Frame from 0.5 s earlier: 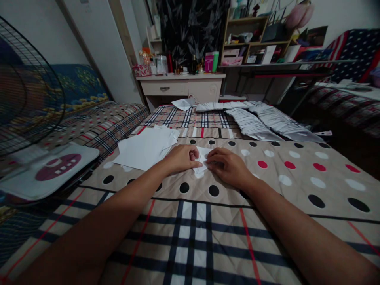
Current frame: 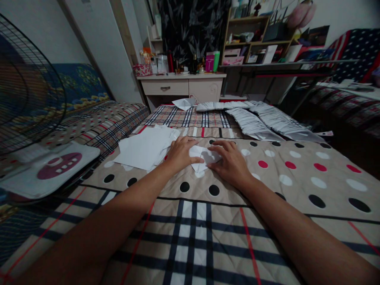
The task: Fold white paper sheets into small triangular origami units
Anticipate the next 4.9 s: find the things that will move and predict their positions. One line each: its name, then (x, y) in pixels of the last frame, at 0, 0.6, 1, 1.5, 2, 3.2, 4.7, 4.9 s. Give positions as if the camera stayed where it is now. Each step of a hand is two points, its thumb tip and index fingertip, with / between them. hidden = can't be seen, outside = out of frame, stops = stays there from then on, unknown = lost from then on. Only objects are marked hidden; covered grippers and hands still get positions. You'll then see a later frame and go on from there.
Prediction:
folded white paper: (202, 157) (203, 157) (202, 159) (201, 157) (204, 150) (207, 153) (206, 135) (210, 138)
left hand: (203, 161)/(199, 143) (203, 162)/(203, 146) (204, 162)/(198, 158) (199, 159)/(194, 139) (199, 147)/(194, 140) (200, 154)/(195, 155) (210, 145)/(205, 145) (213, 148)/(209, 148)
right hand: (208, 164)/(208, 151) (209, 164)/(208, 148) (207, 164)/(207, 164) (213, 158)/(217, 146) (217, 155)/(218, 153) (222, 155)/(225, 157) (217, 146)/(221, 148) (210, 149)/(214, 157)

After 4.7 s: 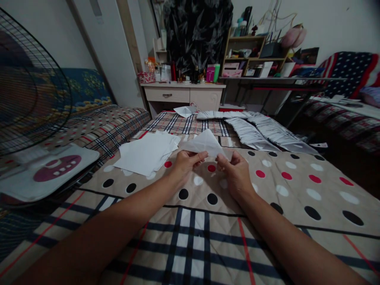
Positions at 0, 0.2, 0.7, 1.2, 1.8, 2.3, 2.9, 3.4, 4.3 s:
folded white paper: (206, 144) (210, 147) (216, 149) (215, 151) (216, 147) (214, 146) (216, 153) (218, 154) (213, 167)
left hand: (210, 153)/(205, 154) (212, 156)/(208, 156) (209, 153)/(206, 157) (198, 147)/(202, 156) (198, 149)/(196, 149) (191, 140)/(197, 145) (205, 156)/(203, 151) (208, 162)/(213, 149) (209, 158)/(210, 149)
right hand: (217, 155)/(220, 157) (209, 157)/(213, 165) (221, 154)/(219, 163) (232, 153)/(225, 161) (236, 149)/(233, 157) (234, 149)/(232, 153) (236, 147)/(232, 147) (225, 157)/(227, 148) (217, 162)/(215, 153)

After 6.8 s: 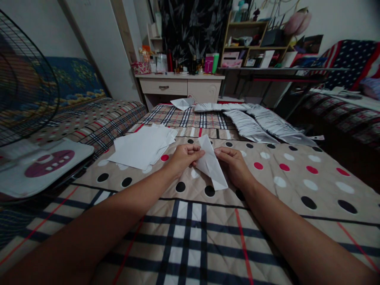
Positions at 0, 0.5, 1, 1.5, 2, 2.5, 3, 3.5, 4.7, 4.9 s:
folded white paper: (210, 162) (211, 162) (209, 158) (217, 157) (211, 150) (206, 160) (205, 159) (206, 160) (203, 159) (203, 159)
left hand: (207, 152)/(204, 153) (215, 156)/(203, 135) (201, 151)/(206, 134) (202, 167)/(214, 168) (208, 157)/(209, 159) (210, 155)/(209, 154) (207, 148)/(206, 158) (207, 148)/(203, 161) (209, 151)/(203, 156) (206, 153)/(199, 155)
right hand: (214, 153)/(211, 156) (206, 159)/(212, 159) (211, 154)/(215, 155) (215, 151)/(222, 157) (218, 150)/(214, 142) (212, 151)/(211, 154) (207, 157)/(210, 144) (207, 157)/(209, 145) (213, 153)/(217, 159) (212, 154)/(216, 161)

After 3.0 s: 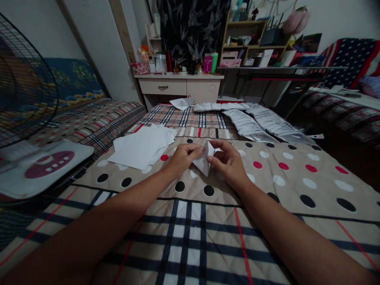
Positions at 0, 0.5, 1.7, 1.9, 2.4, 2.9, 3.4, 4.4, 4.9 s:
folded white paper: (204, 159) (205, 159) (202, 158) (202, 159) (200, 163) (199, 163) (204, 156) (204, 150) (204, 157)
left hand: (206, 147)/(205, 157) (205, 147)/(202, 160) (208, 151)/(202, 156) (205, 152)/(198, 155) (206, 149)/(205, 151) (202, 144)/(202, 154) (201, 143)/(197, 142) (193, 141)/(196, 141) (208, 160)/(207, 141)
right hand: (206, 157)/(209, 143) (206, 156)/(208, 145) (212, 153)/(216, 159) (211, 154)/(215, 160) (208, 153)/(211, 154) (204, 157)/(208, 158) (220, 143)/(217, 143) (213, 150)/(214, 150) (209, 151)/(211, 157)

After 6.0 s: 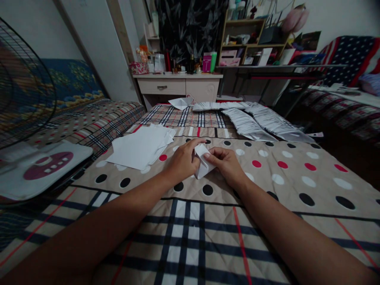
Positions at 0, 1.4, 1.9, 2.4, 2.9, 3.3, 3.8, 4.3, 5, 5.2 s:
left hand: (196, 158)/(208, 142) (208, 155)/(204, 154) (207, 154)/(204, 153) (206, 153)/(201, 155) (205, 149)/(202, 154) (199, 146)/(198, 151) (198, 159)/(201, 150) (198, 160)/(198, 158) (195, 161)/(201, 158) (193, 161)/(199, 162)
right hand: (203, 154)/(206, 160) (208, 151)/(210, 161) (212, 148)/(210, 152) (209, 148)/(211, 146) (208, 150)/(208, 156) (209, 153)/(206, 154) (212, 157)/(211, 151) (214, 160)/(209, 157) (211, 163)/(207, 161) (215, 164)/(207, 162)

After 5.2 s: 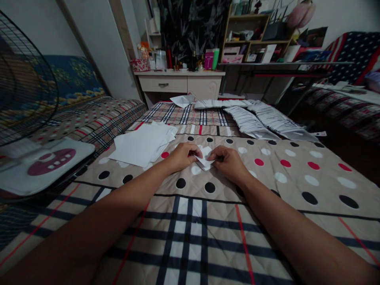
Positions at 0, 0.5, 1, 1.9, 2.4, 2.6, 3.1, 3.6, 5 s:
folded white paper: (205, 160) (205, 159) (205, 159) (208, 151) (207, 149) (210, 148) (206, 159) stops
left hand: (195, 159)/(201, 159) (195, 159)/(202, 161) (197, 159)/(202, 162) (203, 159)/(200, 152) (198, 146)/(197, 146) (194, 145)/(197, 147) (194, 158)/(203, 161) (203, 158)/(198, 163) (206, 159)/(199, 155)
right hand: (217, 162)/(209, 160) (217, 163)/(209, 163) (218, 162)/(211, 163) (208, 159)/(212, 151) (217, 151)/(214, 152) (223, 152)/(219, 152) (217, 163)/(213, 161) (212, 155)/(213, 161) (214, 156)/(214, 158)

